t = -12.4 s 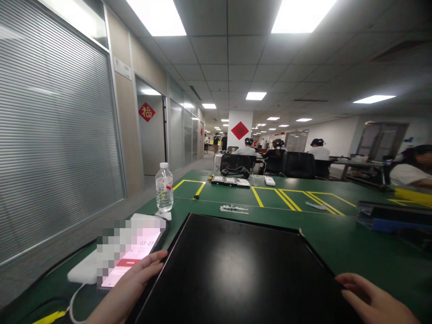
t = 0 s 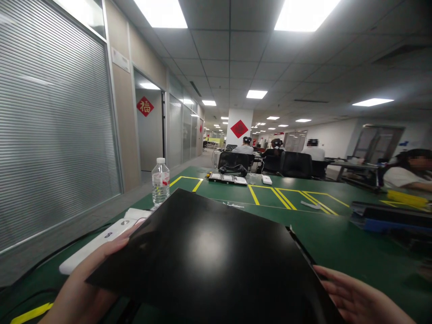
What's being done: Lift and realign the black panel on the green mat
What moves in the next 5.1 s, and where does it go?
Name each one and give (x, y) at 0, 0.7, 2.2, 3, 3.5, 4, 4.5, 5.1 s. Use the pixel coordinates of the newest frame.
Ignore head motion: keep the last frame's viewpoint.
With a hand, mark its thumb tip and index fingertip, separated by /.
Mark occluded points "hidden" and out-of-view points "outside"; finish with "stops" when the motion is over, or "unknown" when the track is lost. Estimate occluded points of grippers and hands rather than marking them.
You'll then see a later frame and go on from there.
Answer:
black flat display panel: (213, 255) (214, 255) hidden hidden (227, 262) stops
thin black bezel frame: (301, 247) (301, 247) (301, 247) (308, 251) stops
left hand: (134, 233)/(142, 224) (144, 239)/(156, 225) unknown
right hand: (336, 285)/(316, 273) (335, 268)/(325, 266) (334, 273)/(328, 272) (330, 280)/(326, 282) (330, 282)/(327, 280) (330, 282)/(326, 280) (330, 281)/(326, 283) (333, 282)/(330, 282)

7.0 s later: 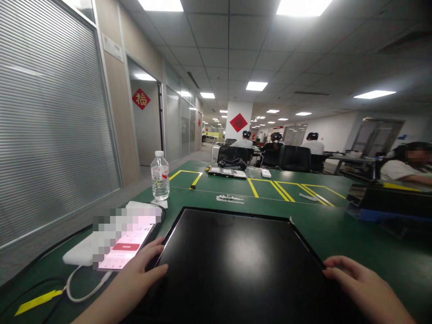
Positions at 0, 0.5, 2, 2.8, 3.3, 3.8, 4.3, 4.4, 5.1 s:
left hand: (166, 261)/(170, 249) (170, 266)/(174, 244) (148, 314)/(183, 299) (166, 262)/(177, 251) (153, 259)/(178, 245) (151, 263)/(172, 260) (151, 260)/(173, 252) (152, 256)/(173, 245) (154, 258)/(166, 239)

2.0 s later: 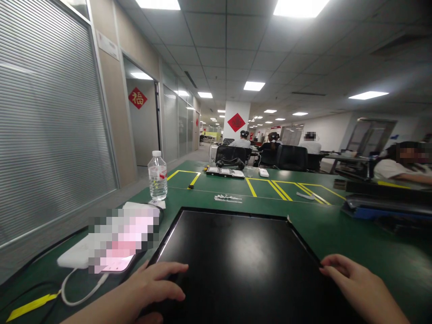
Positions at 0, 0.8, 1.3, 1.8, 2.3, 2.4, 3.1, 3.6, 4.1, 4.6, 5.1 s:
left hand: (146, 316)/(182, 300) (165, 263)/(175, 252) (151, 261)/(176, 246) (149, 265)/(170, 261) (148, 261)/(171, 253) (150, 257)/(171, 245) (152, 260)/(164, 240) (148, 262)/(166, 239) (164, 245)/(161, 226) (165, 256)/(162, 236) (167, 249)/(162, 232)

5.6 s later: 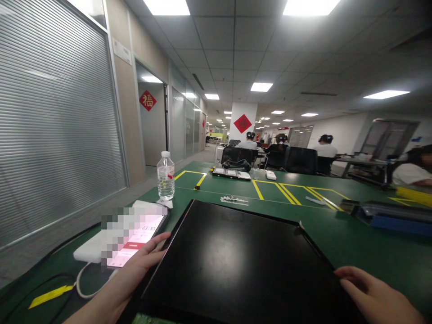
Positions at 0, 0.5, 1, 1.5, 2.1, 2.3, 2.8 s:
left hand: (177, 251)/(170, 232) (177, 246)/(173, 232) (177, 240)/(178, 232) (176, 241)/(179, 228) (174, 247)/(179, 228) (174, 249)/(179, 228) (173, 236)/(180, 230)

